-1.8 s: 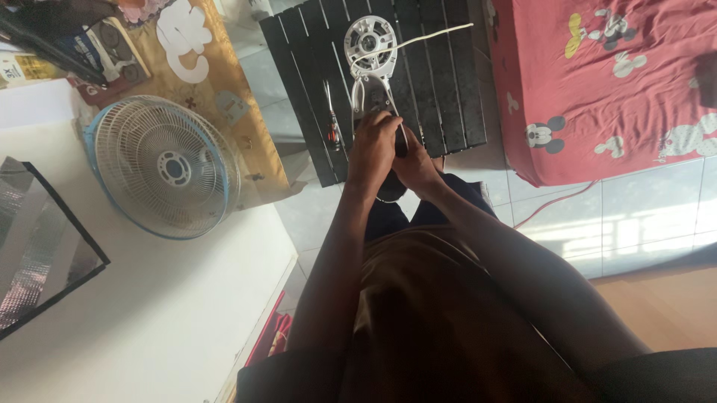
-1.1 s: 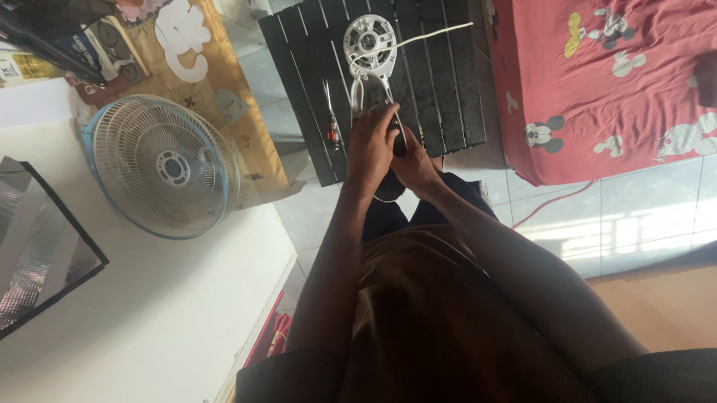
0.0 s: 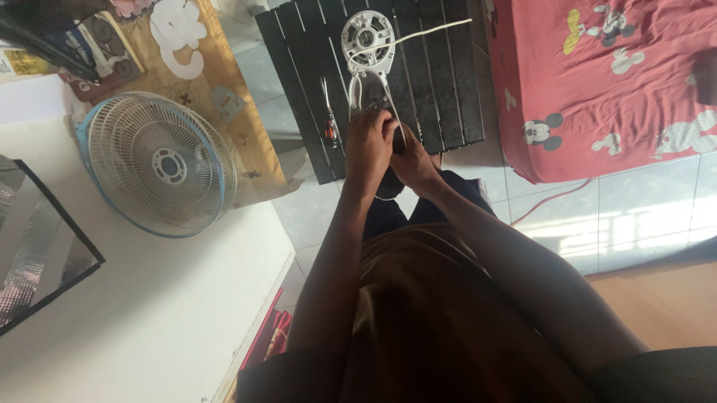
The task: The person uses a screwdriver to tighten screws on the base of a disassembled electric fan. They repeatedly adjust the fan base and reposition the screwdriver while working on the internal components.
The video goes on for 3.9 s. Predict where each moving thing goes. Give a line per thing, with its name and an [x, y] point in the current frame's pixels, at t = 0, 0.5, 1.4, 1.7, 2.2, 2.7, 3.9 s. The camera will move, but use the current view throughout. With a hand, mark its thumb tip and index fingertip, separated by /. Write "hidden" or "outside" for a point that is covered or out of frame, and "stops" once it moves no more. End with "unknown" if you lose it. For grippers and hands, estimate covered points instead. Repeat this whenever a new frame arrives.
white fan body with black base plate: [373, 96] [373, 96] [373, 98] [374, 99] [375, 107] [361, 109] [374, 108]
left hand: [396, 122]/[388, 117] [395, 123]/[390, 120] [400, 124]/[392, 114] [397, 126]/[397, 110] [277, 181]/[275, 178] [262, 177]/[258, 172] [356, 190]/[354, 179]
right hand: [383, 152]/[385, 125] [382, 151]/[384, 125] [385, 148]/[386, 128] [388, 152]/[390, 127] [382, 151]/[384, 142] [375, 165]/[367, 148] [378, 166]/[384, 132]

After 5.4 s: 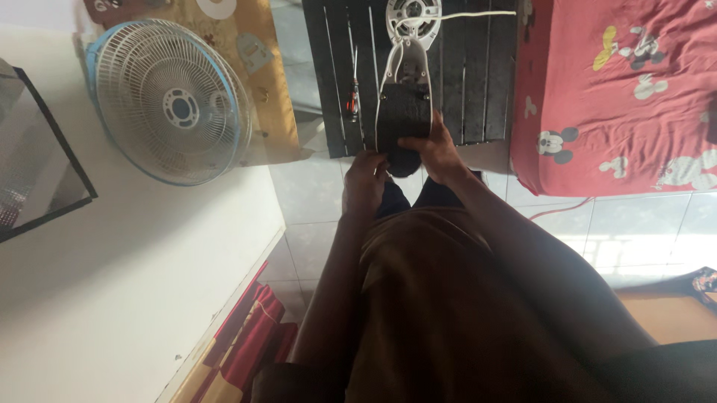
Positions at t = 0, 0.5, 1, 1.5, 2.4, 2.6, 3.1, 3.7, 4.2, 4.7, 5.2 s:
left hand: [387, 165]/[385, 157] [385, 165]/[383, 152] [383, 165]/[386, 153] [381, 168]/[385, 154] [386, 165]/[387, 151] [389, 161]/[383, 148] [385, 161]/[382, 144] [385, 164]/[389, 152] [381, 157]/[380, 150] stops

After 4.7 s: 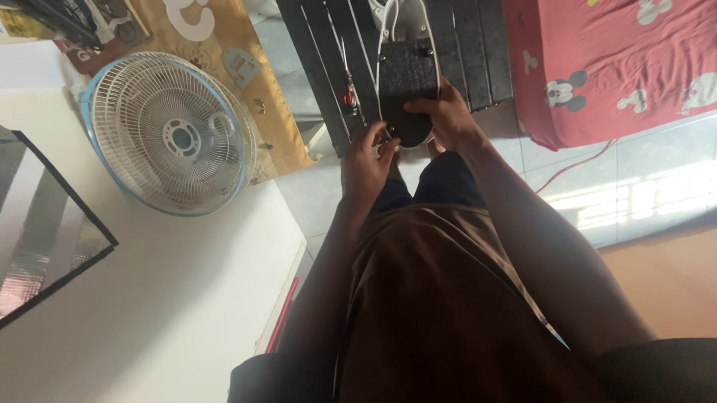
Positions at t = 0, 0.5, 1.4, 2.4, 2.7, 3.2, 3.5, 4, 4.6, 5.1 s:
white fan body with black base plate: [408, 53] [406, 51] [407, 49] [395, 47] [401, 50] [385, 50] [389, 45] stops
left hand: [398, 139]/[384, 121] [394, 135]/[388, 123] [393, 134]/[389, 120] [268, 150]/[253, 140] [269, 144]/[261, 137] [310, 149]/[303, 137] [400, 144]/[393, 129] [408, 134]/[406, 120] [412, 139]/[411, 124] [416, 137]/[411, 124]
right hand: [407, 107]/[407, 78] [408, 108]/[408, 77] [409, 106]/[411, 78] [410, 119]/[401, 102] [414, 120]/[410, 106] [408, 91]/[401, 86] [409, 99]/[399, 88] stops

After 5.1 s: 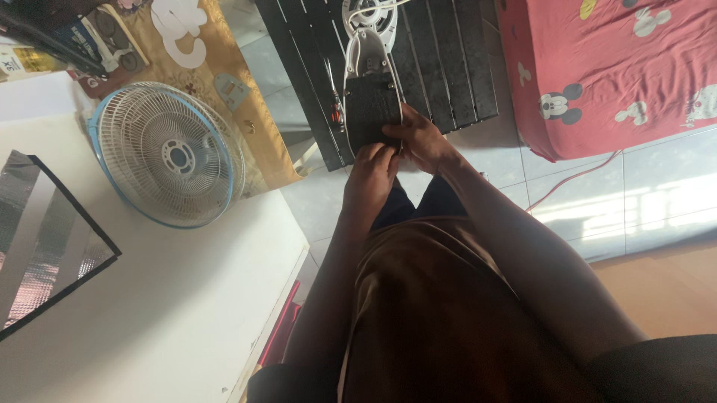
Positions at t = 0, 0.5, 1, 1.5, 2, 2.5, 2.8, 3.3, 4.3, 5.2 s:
white fan body with black base plate: [372, 77] [371, 76] [370, 75] [369, 74] [367, 74] [367, 74] [368, 76] [368, 76] [367, 75] [388, 68]
left hand: [397, 161]/[393, 149] [395, 166]/[392, 146] [395, 163]/[390, 145] [396, 159]/[391, 147] [394, 160]/[389, 144] [394, 158]/[391, 145] [393, 160]/[392, 145] [396, 159]/[390, 149] [397, 158]/[393, 146] [422, 143]/[419, 134]
right hand: [385, 126]/[378, 112] [386, 128]/[379, 114] [385, 127]/[380, 115] [384, 124]/[379, 112] [383, 125]/[377, 111] [383, 124]/[377, 111] [384, 125]/[378, 111] [381, 125]/[377, 115] [386, 124]/[379, 115] [429, 105]/[409, 107]

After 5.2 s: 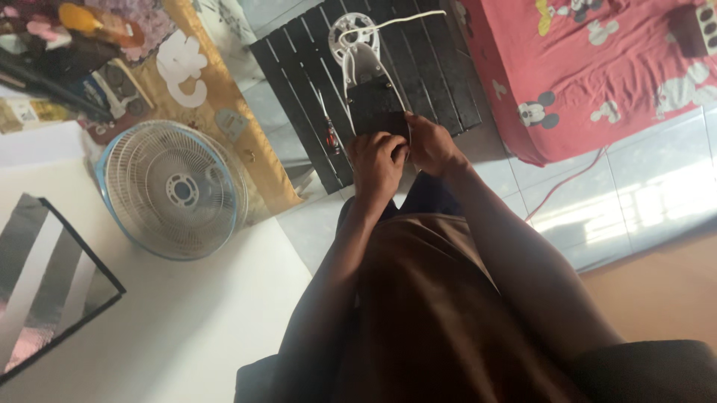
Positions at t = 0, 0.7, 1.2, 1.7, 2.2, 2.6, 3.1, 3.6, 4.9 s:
white fan body with black base plate: [367, 84] [377, 75] [373, 77] [364, 89] [364, 96] [370, 97] [365, 98] [359, 100] [360, 101]
red and black screwdriver: [329, 130] [329, 130] [329, 130] [329, 130] [329, 130] [324, 124] [310, 141] [322, 150] [327, 152]
left hand: [406, 148]/[403, 140] [410, 141]/[414, 131] [393, 142]/[396, 127] [324, 149]/[324, 143] [328, 150]/[319, 148] [338, 139]/[319, 129] [310, 163]/[309, 157] [318, 176]/[312, 156] [325, 175]/[318, 155]
right hand: [410, 113]/[392, 118] [416, 110]/[404, 117] [415, 111]/[398, 118] [384, 136]/[381, 130] [380, 140]/[378, 130] [382, 139]/[385, 130] [377, 143]/[378, 133] stops

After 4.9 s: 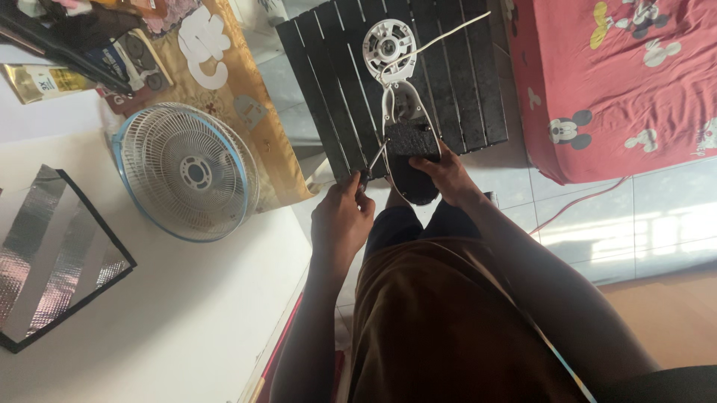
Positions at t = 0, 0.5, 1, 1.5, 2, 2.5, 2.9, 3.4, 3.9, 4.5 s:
red and black screwdriver: [367, 171] [370, 169] [371, 168] [372, 167] [371, 164] [374, 151] stops
left hand: [363, 196]/[357, 172] [365, 194]/[360, 169] [368, 193]/[363, 168] [368, 193]/[363, 168] [365, 188]/[364, 164] [370, 158]/[371, 148] [371, 164]/[367, 154] [383, 165]/[378, 138] [387, 163]/[364, 125] [369, 171]/[380, 149]

